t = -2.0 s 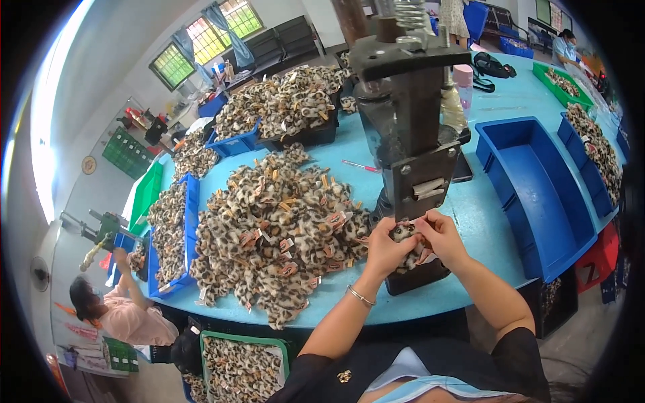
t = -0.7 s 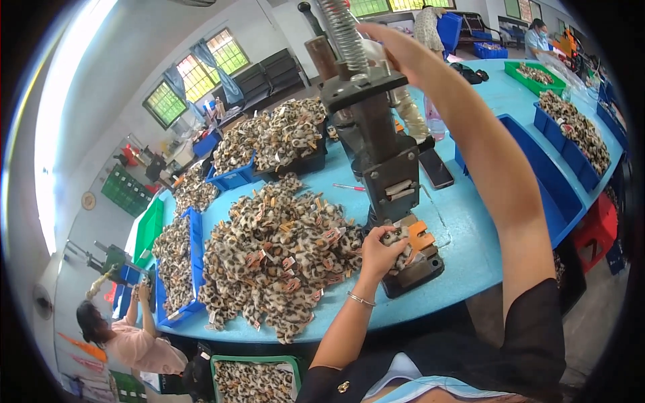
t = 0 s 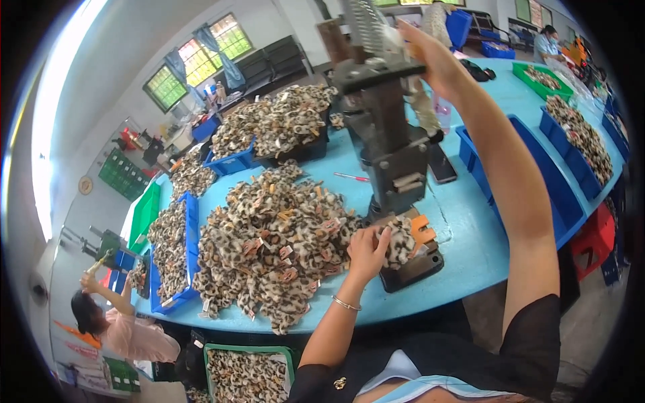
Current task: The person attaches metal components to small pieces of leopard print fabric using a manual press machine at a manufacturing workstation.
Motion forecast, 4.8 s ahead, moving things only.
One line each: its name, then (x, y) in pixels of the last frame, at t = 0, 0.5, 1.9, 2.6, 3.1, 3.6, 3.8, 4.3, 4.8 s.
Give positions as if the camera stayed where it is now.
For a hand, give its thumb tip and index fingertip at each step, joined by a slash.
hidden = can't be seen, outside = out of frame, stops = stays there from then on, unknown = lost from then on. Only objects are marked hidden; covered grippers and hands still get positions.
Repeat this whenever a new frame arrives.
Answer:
leopard print fabric piece: (397, 241) (404, 242) (399, 276) (403, 249) (404, 248) (406, 247) (407, 244) (412, 237) (413, 232)
tape-wrapped press lever: (418, 99) (424, 114) (424, 114) (424, 114) (424, 114) (424, 114) (424, 114) (432, 103) (441, 28)
left hand: (389, 235)/(379, 231) (393, 234)/(390, 237) (406, 282)/(399, 269) (388, 228)/(389, 224) (406, 242)/(397, 233) (408, 239)/(398, 228) (407, 240)/(398, 227) (412, 236)/(405, 225) (412, 228)/(403, 211)
right hand: (407, 35)/(398, 40) (408, 240)/(408, 224) (414, 274)/(407, 265) (403, 233)/(404, 229) (404, 225)/(400, 217) (406, 229)/(406, 229) (415, 212)/(414, 203) (397, 16)/(387, 10) (443, 42)/(424, 40)

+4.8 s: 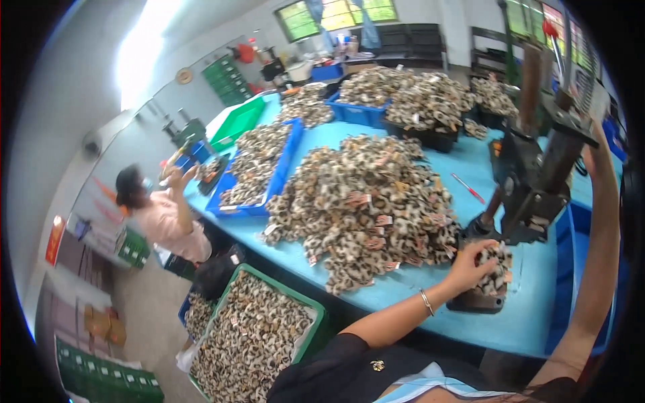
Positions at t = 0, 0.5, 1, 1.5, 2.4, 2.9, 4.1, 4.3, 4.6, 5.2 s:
leopard print fabric piece: (492, 268) (484, 271) (482, 306) (478, 313) (479, 297) (482, 275) (482, 279) (483, 278) (485, 273) (486, 270)
tape-wrapped press lever: (597, 109) hidden hidden hidden (564, 171) (564, 171) (564, 171) (564, 171) (564, 171) (587, 186)
left hand: (494, 263)/(493, 244) (484, 254)/(484, 255) (484, 286)/(483, 291) (484, 290)/(480, 298) (478, 276)/(477, 281) (475, 259)/(476, 256) (480, 274)/(475, 268) (480, 272)/(475, 269) (482, 272)/(477, 266) (484, 270)/(481, 250)
right hand: (589, 118)/(575, 105) (496, 264)/(494, 261) (488, 302)/(494, 288) (476, 314)/(487, 303) (479, 304)/(485, 292) (482, 269)/(491, 259) (486, 257)/(483, 244) (485, 260)/(481, 245) (556, 213)/(564, 203) unknown

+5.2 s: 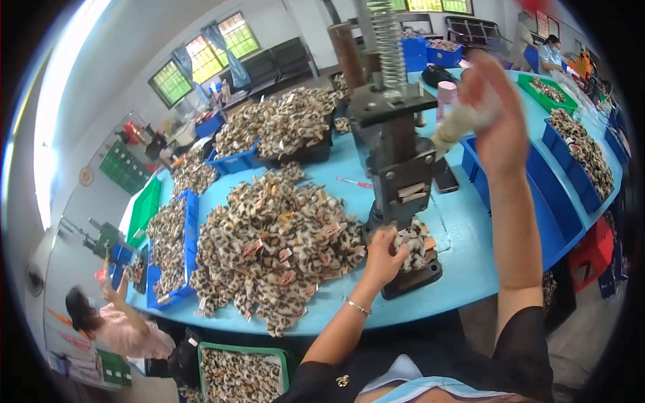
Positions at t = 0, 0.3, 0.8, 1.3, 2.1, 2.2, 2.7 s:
leopard print fabric piece: (412, 245) (409, 243) (354, 248) hidden hidden hidden hidden
tape-wrapped press lever: (459, 123) (426, 97) stops
left hand: (408, 246)/(399, 230) (409, 252)/(387, 224) (350, 258)/(347, 256) (296, 251)/(279, 238) (316, 297)/(298, 292) (311, 297)/(297, 296) (310, 291)/(300, 291)
right hand: (497, 76)/(469, 78) (455, 138)/(449, 133) (406, 262)/(403, 245) (435, 282)/(436, 273) (440, 283)/(443, 261) (437, 284)/(440, 262) (443, 278)/(448, 259)

